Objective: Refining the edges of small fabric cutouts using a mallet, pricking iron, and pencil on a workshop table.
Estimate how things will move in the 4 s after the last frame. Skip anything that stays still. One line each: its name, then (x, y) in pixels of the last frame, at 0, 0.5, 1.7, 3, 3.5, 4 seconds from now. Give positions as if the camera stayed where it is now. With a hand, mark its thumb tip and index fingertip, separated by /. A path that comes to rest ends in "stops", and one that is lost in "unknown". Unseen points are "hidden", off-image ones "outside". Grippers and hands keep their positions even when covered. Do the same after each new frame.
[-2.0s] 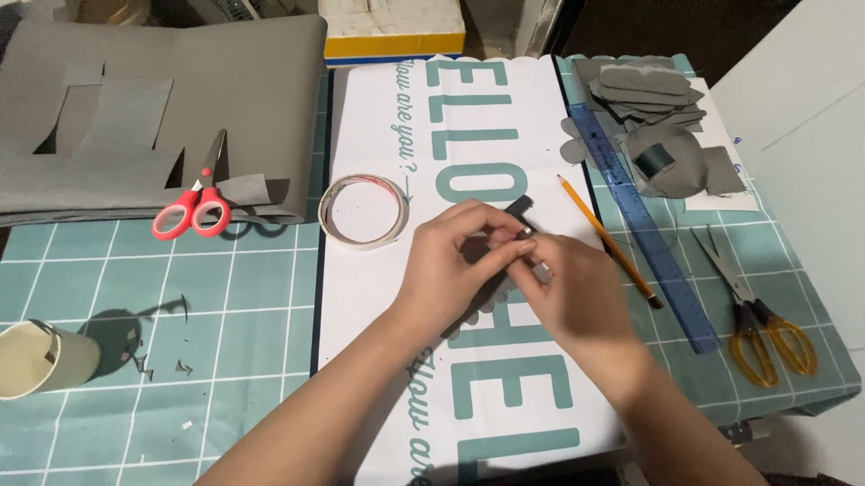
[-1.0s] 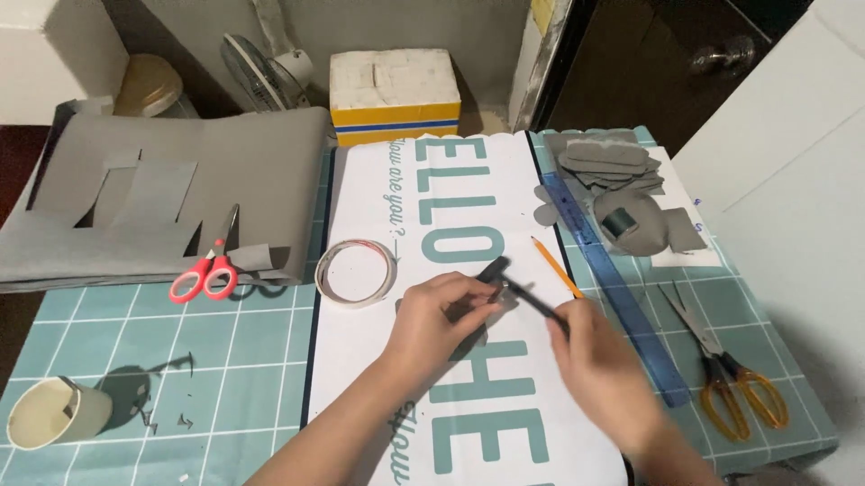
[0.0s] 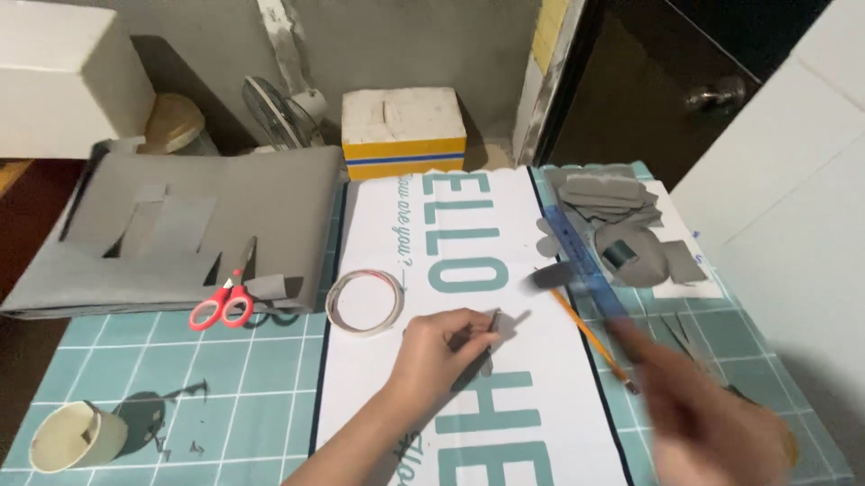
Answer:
small black mallet: (601, 300) (648, 309) (554, 317) (553, 324) (649, 306) (720, 329)
right hand: (626, 384)/(611, 339) (630, 377)/(614, 312) (606, 383)/(602, 343) (561, 385)/(553, 361) (650, 376)/(657, 344) (668, 383)/(659, 388)

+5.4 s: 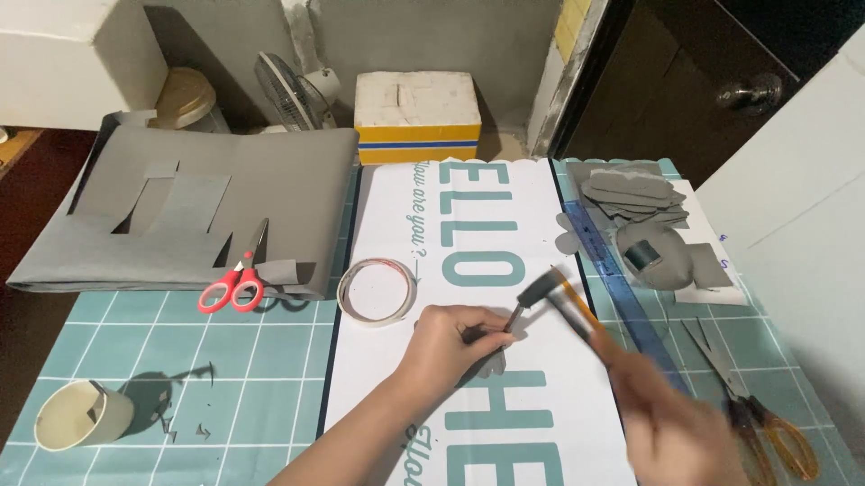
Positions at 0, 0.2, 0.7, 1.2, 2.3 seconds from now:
small black mallet: (574, 321) (609, 308) (550, 342) (548, 332) (548, 332)
metal pricking iron: (514, 317) (510, 313) (522, 329) (524, 341) (548, 361)
gray fabric pouch with clover cutout: (487, 363) (487, 363) (487, 363) (466, 355) (496, 357)
left hand: (513, 340)/(517, 336) (511, 341)/(514, 330) (518, 345)/(523, 332) (470, 288)/(480, 313) (500, 319)/(526, 319)
right hand: (680, 384)/(692, 411) (645, 377)/(632, 338) (530, 355)/(535, 326) (546, 357)/(539, 343) (553, 355)/(545, 350)

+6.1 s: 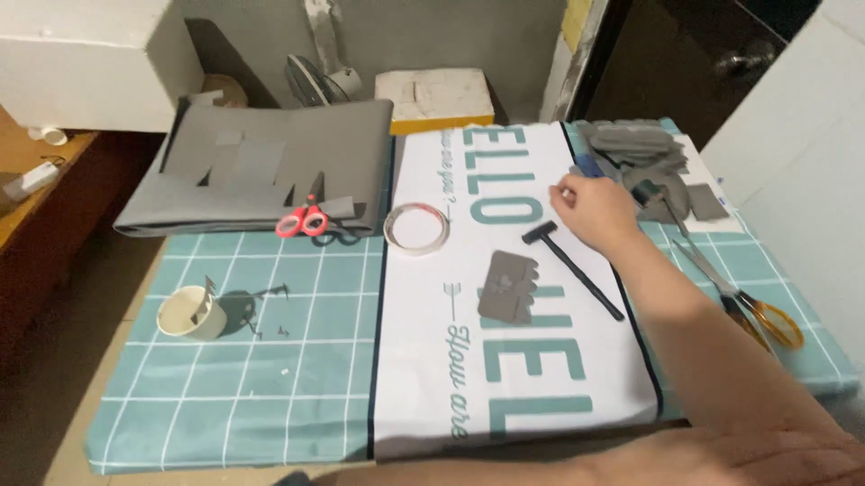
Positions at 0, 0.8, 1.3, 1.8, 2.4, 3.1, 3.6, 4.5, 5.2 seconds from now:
small black mallet: (570, 266) (570, 266) (570, 266) (570, 266) (561, 247) (677, 210) (669, 199) stops
gray fabric pouch with clover cutout: (510, 286) (510, 286) (510, 286) (510, 286) (502, 280) (521, 247) (520, 240) (516, 240) (499, 266)
sewing needle with dark thread: hidden hidden hidden hidden hidden hidden hidden (653, 201) (601, 182)
left hand: outside/(848, 478) (414, 189)/(420, 190) (388, 146)/(396, 147) (502, 258)/(488, 225) (503, 267)/(493, 255) (496, 236)/(487, 239) (489, 234)/(489, 234) (488, 232)/(490, 230) (507, 224)/(517, 215)

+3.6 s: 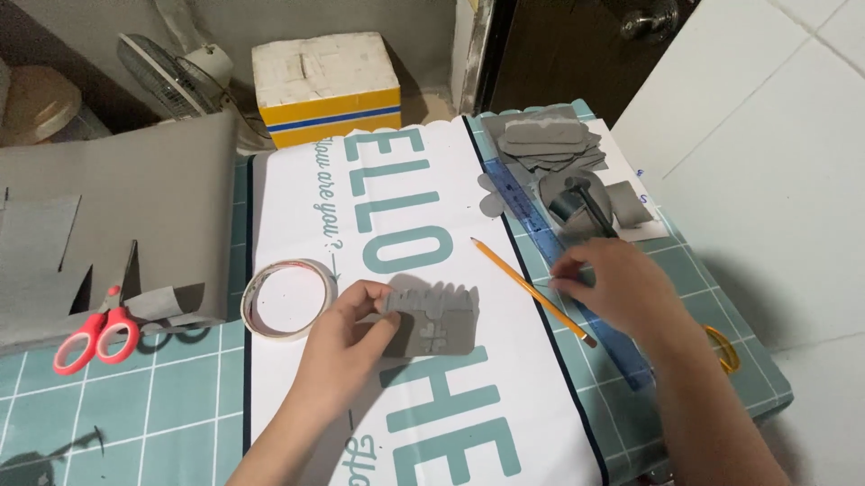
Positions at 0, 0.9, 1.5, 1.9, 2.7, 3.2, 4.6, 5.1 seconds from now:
gray fabric pouch with clover cutout: (431, 321) (426, 322) (405, 382) (399, 395) (414, 374) (419, 374) (405, 319) (408, 321)
sewing needle with dark thread: hidden (583, 242) (521, 255) (431, 278) (451, 243) (435, 260) (426, 288) (419, 294)
left hand: (391, 317)/(390, 318) (387, 318)/(391, 310) (407, 321)/(420, 297) (432, 329)/(448, 346) (428, 366)/(416, 309) (429, 374)/(412, 308) (399, 300)/(402, 295) (401, 303)/(401, 296)
right hand: (555, 282)/(554, 279) (594, 246)/(588, 238) (534, 252)/(521, 259) (441, 252)/(436, 260) (464, 248)/(461, 254) (443, 266)/(439, 265) (437, 293)/(438, 297) (432, 302)/(435, 309)

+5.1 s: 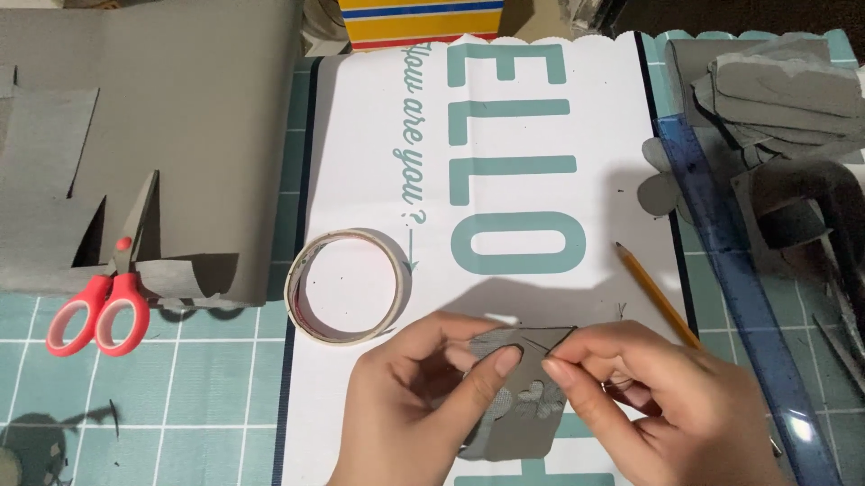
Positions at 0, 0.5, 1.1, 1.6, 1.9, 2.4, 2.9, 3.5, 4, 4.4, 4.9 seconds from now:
gray fabric pouch with clover cutout: (518, 394) (518, 398) (529, 413) (510, 365) (469, 446) (473, 455) (489, 449) (556, 469) (547, 443) (533, 450) (536, 477)
sewing needle with dark thread: (538, 344) (540, 344) (549, 365) (610, 303) (561, 382) (532, 400) (539, 388) (564, 398) (538, 344) (567, 309) (544, 373)
left hand: (510, 356)/(507, 337) (511, 361)/(508, 339) (509, 387)/(538, 380) (476, 337)/(473, 311) (502, 363)/(524, 384) (516, 368)/(537, 393) (513, 376)/(533, 387) (547, 403)/(526, 408) (528, 392)/(515, 381) (525, 379)/(498, 399) (537, 388)/(526, 397)
right hand: (558, 366)/(561, 379) (558, 364)/(561, 381) (561, 379)/(561, 395) (619, 327)/(619, 343) (577, 384)/(584, 392) (557, 400)/(559, 410) (560, 393)/(561, 389) (576, 404)/(578, 411) (571, 379)/(569, 347) (596, 351)/(573, 328) (575, 381)/(583, 410)

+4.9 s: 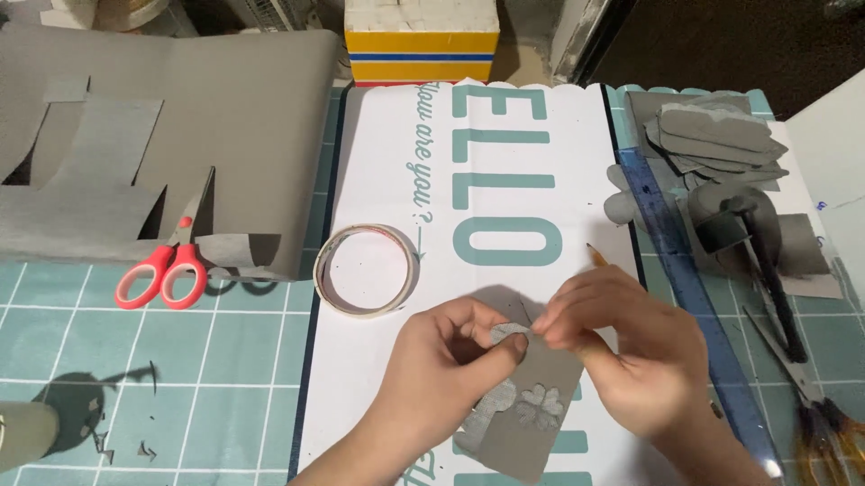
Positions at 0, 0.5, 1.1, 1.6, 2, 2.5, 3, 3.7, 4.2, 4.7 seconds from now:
gray fabric pouch with clover cutout: (522, 402) (514, 411) (516, 402) (514, 360) (516, 349) (538, 355) (532, 351) (557, 341) (564, 360) (574, 365)
sewing needle with dark thread: (528, 320) (533, 332) (534, 349) (590, 367) (647, 446) (555, 333) (543, 329) (548, 338) (568, 345) (562, 333)
left hand: (523, 340)/(514, 347) (521, 341)/(518, 347) (518, 362)/(503, 365) (504, 329)/(502, 321) (501, 323)/(496, 310) (513, 340)/(508, 325) (514, 341)/(508, 326) (528, 361)/(536, 348) (547, 372)/(553, 361) (548, 372)/(552, 363)
right hand: (552, 325)/(557, 345) (558, 323)/(562, 351) (553, 338)/(566, 360) (704, 366)/(699, 373) (701, 429)/(682, 429) (577, 356)/(586, 353) (564, 355)/(567, 357) (564, 349)/(567, 357) (575, 344)/(596, 365) (592, 305)/(573, 325)

